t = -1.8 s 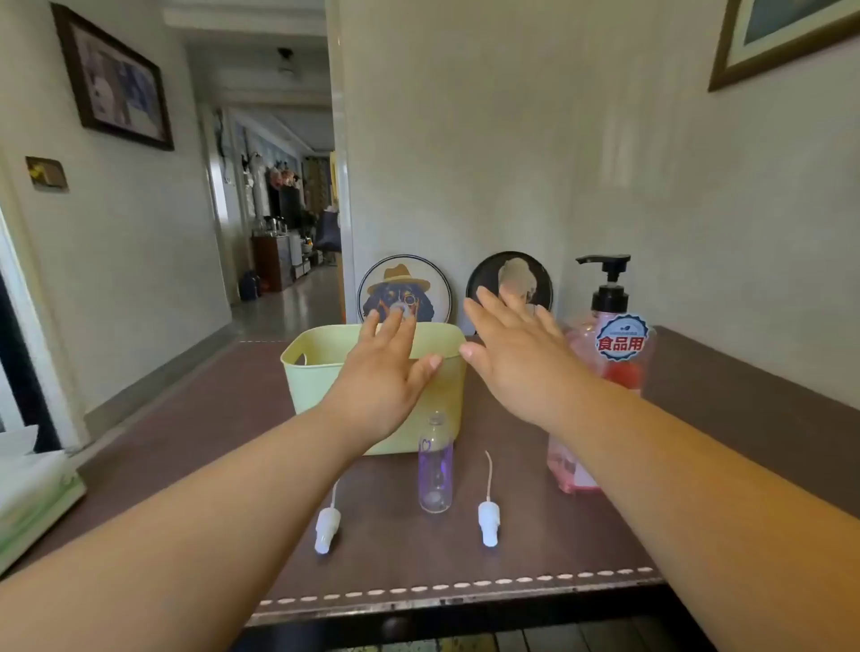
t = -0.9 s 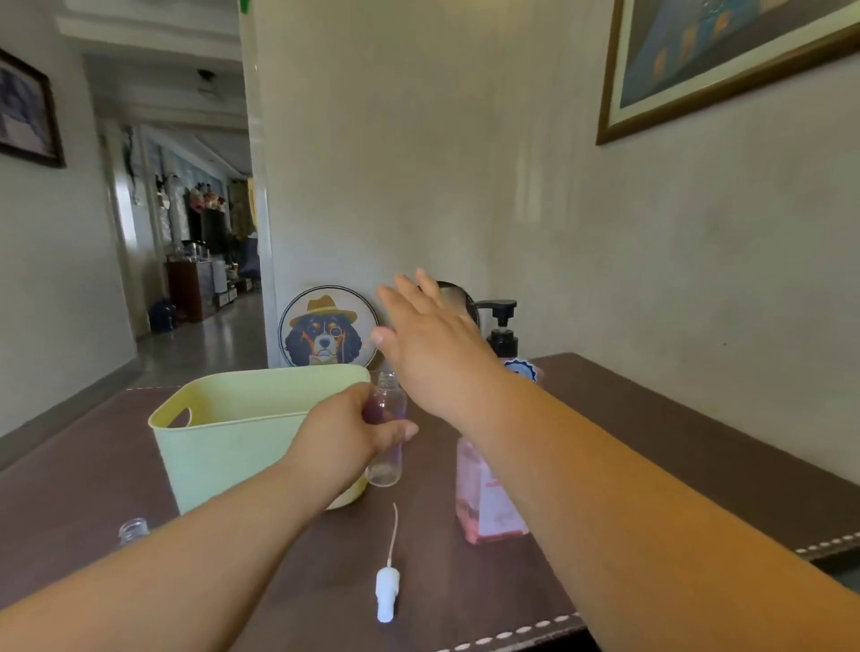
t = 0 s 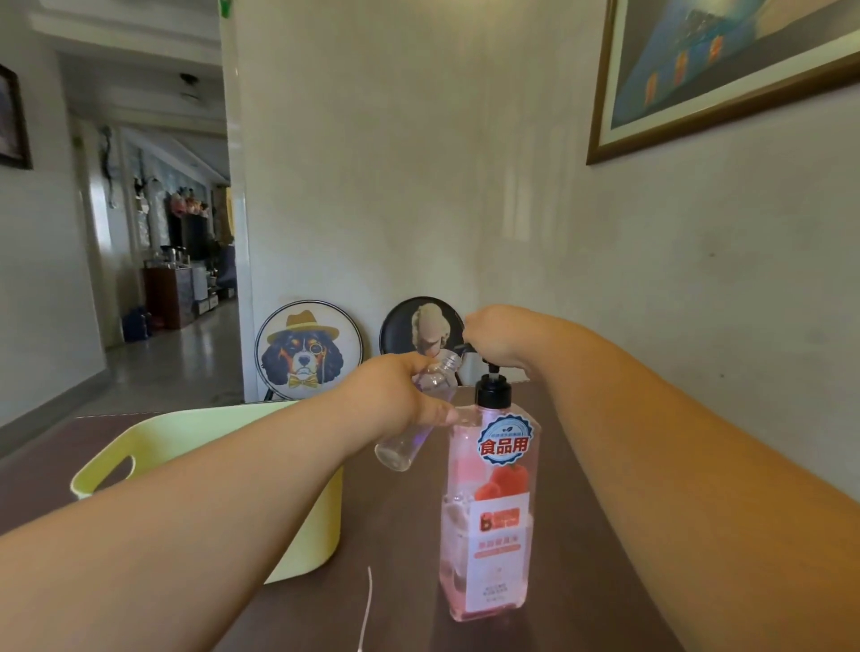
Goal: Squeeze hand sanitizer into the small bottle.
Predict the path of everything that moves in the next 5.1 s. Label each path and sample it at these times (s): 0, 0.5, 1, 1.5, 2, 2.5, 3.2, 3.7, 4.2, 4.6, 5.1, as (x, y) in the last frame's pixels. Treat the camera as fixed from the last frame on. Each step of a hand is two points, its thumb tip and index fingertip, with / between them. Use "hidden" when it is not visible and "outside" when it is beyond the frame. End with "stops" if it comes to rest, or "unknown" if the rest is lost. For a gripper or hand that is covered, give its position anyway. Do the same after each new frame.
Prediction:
small clear bottle with purple label: (418, 411) (421, 395) (418, 370) (418, 376) (416, 374) (417, 372) (412, 397) (413, 395) (413, 398) (414, 387) (414, 387)
left hand: (469, 415)/(446, 375) (456, 402)/(427, 375) (450, 380)/(433, 344) (451, 381)/(437, 346) (451, 378)/(441, 338) (452, 379)/(438, 343) (452, 400)/(441, 355) (452, 399)/(440, 355) (451, 402)/(439, 358) (450, 392)/(438, 348) (450, 390)/(438, 347)
right hand: (481, 338)/(476, 340) (478, 342)/(467, 340) (478, 330)/(476, 333) (473, 335)/(470, 335) (477, 331)/(476, 336) (481, 333)/(481, 343) (472, 347)/(471, 354) (472, 347)/(471, 354) (475, 359)/(471, 355) (481, 351)/(476, 351) (479, 346)/(469, 343)

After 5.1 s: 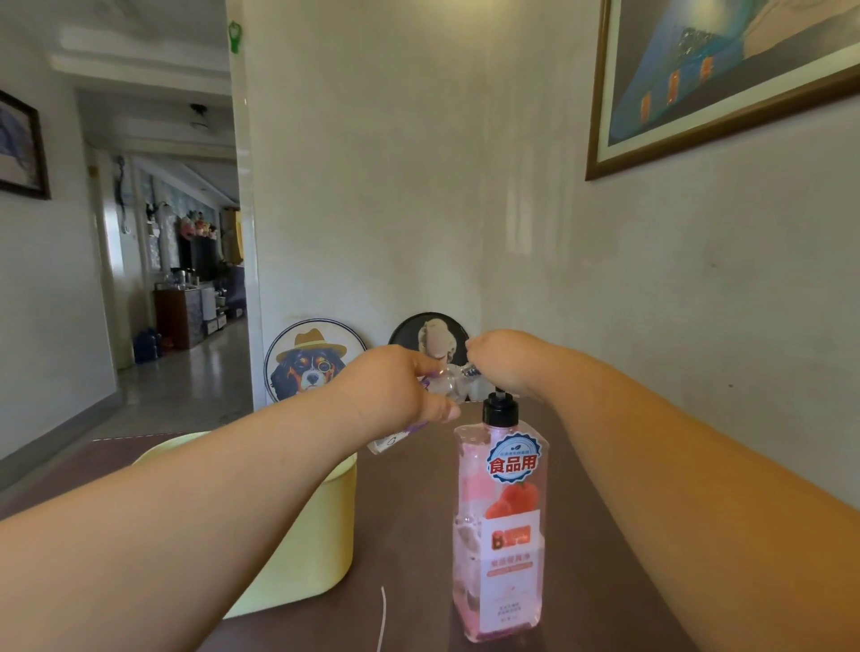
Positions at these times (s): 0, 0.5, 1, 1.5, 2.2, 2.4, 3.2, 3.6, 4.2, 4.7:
right hand: (486, 363)/(476, 360) (480, 363)/(477, 362) (484, 361)/(478, 364) (483, 371)/(480, 370) (484, 374)/(481, 368) (479, 350)/(477, 368) (482, 375)/(477, 371) (482, 378)/(479, 382) (485, 372)/(479, 368) (479, 369)/(477, 368)

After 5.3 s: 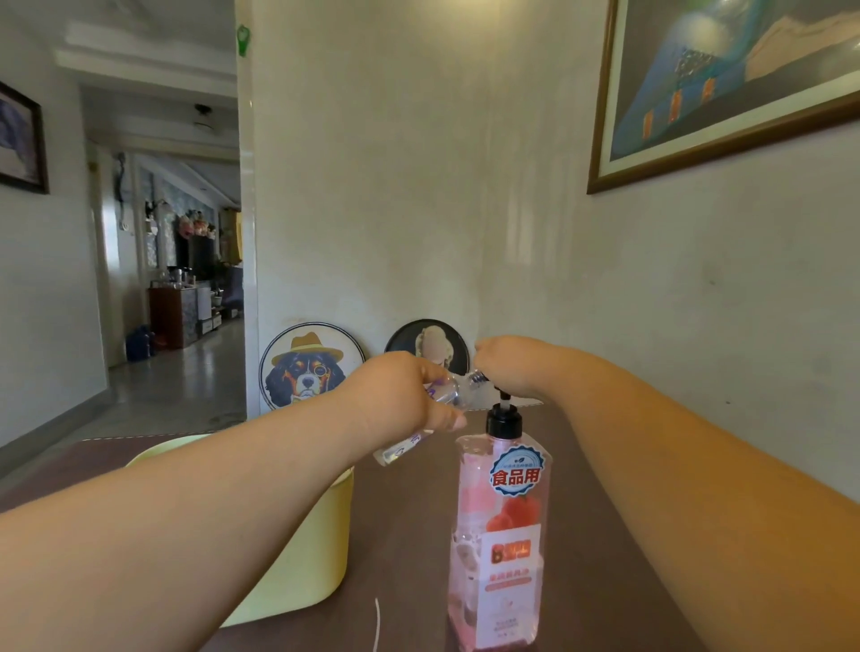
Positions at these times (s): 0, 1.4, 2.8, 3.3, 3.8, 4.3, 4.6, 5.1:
left hand: (462, 417)/(450, 371) (463, 418)/(449, 371) (465, 422)/(449, 376) (463, 420)/(450, 374) (462, 419)/(450, 375) (466, 418)/(452, 372) (462, 435)/(450, 395) (464, 432)/(452, 397)
right hand: (484, 363)/(482, 366) (488, 367)/(482, 370) (486, 374)/(480, 381) (490, 372)/(481, 372) (491, 371)/(482, 373) (491, 366)/(482, 370) (481, 388)/(479, 386) (486, 385)/(481, 383)

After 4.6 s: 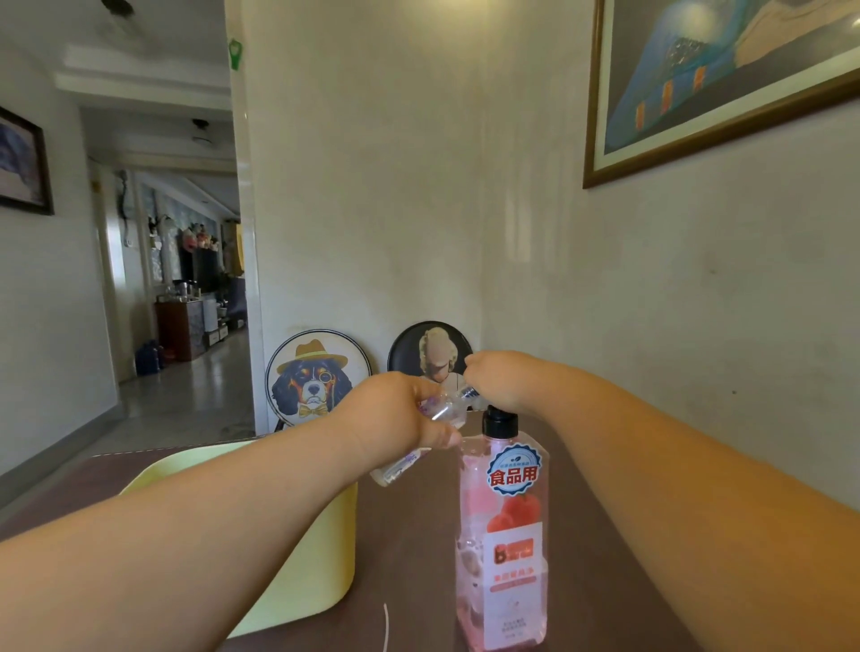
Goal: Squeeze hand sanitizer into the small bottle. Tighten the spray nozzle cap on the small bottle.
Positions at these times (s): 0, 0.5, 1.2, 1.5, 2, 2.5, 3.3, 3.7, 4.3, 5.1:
small clear bottle with purple label: (422, 437) (425, 437) (423, 429) (425, 442) (422, 452) (309, 582) outside outside (268, 631) (254, 623)
white spray nozzle cap with tube: (386, 632) (386, 632) (386, 632) (386, 632) (386, 632) (386, 632) (370, 521) (390, 348) (360, 412) (340, 453)
left hand: (460, 437)/(448, 398) (463, 434)/(450, 399) (464, 426)/(447, 383) (467, 440)/(453, 409) (456, 445)/(453, 426) (346, 564)/(343, 535) outside/(280, 623) (289, 640)/(299, 599) (302, 616)/(316, 573) (295, 590)/(302, 554)
right hand: (479, 389)/(478, 386) (484, 386)/(480, 384) (486, 376)/(478, 379) (479, 393)/(480, 395) (452, 336)/(473, 367) (347, 467)/(344, 448) (321, 622)/(326, 594) (337, 390)/(325, 417) (298, 468)/(299, 478) (264, 528)/(281, 514)

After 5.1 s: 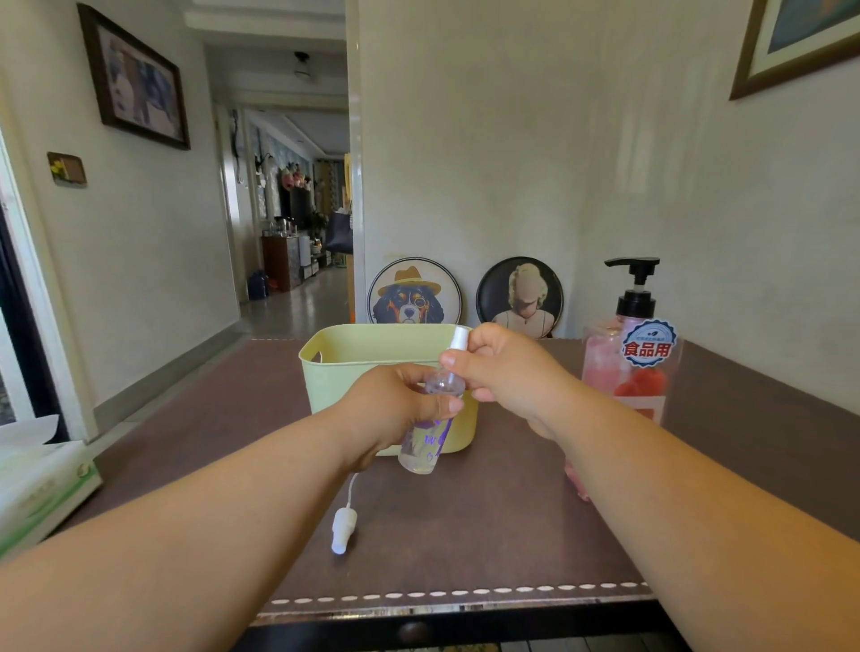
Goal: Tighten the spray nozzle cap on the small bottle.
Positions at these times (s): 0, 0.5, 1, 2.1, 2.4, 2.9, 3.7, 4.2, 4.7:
small clear bottle with purple label: (431, 421) (430, 416) (432, 415) (444, 424) (445, 421) (444, 422) (458, 419) (459, 452) (457, 457)
white spray nozzle cap with tube: (457, 347) (453, 340) (461, 340) (474, 348) (475, 346) (470, 348) (465, 346) (461, 394) (460, 399)
left hand: (463, 401)/(461, 385) (464, 398)/(460, 381) (464, 398)/(463, 382) (477, 406)/(479, 389) (480, 406)/(478, 386) (480, 404)/(478, 384) (487, 401)/(473, 388) (481, 444)/(473, 428) (485, 460)/(464, 426)
right hand: (440, 355)/(448, 352) (446, 337)/(441, 343) (434, 341)/(443, 341) (447, 346)/(454, 354) (451, 347)/(455, 352) (459, 356)/(451, 351) (458, 356)/(462, 361) (457, 401)/(456, 395) (454, 408)/(455, 400)

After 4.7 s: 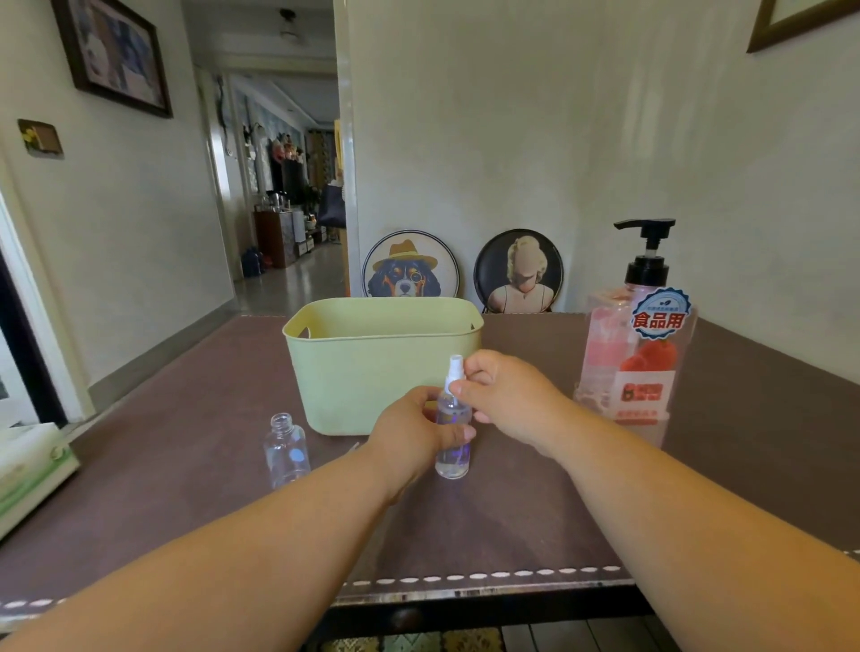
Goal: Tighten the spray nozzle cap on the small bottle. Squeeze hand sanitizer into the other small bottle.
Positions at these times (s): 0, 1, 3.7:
small clear bottle with blue sticker: (286, 453) (271, 419) (634, 212)
left hand: (482, 439)/(460, 404) (311, 412)/(279, 394) (613, 268)/(592, 250)
right hand: (449, 385)/(450, 376) (423, 315)/(411, 320) (618, 235)/(610, 247)

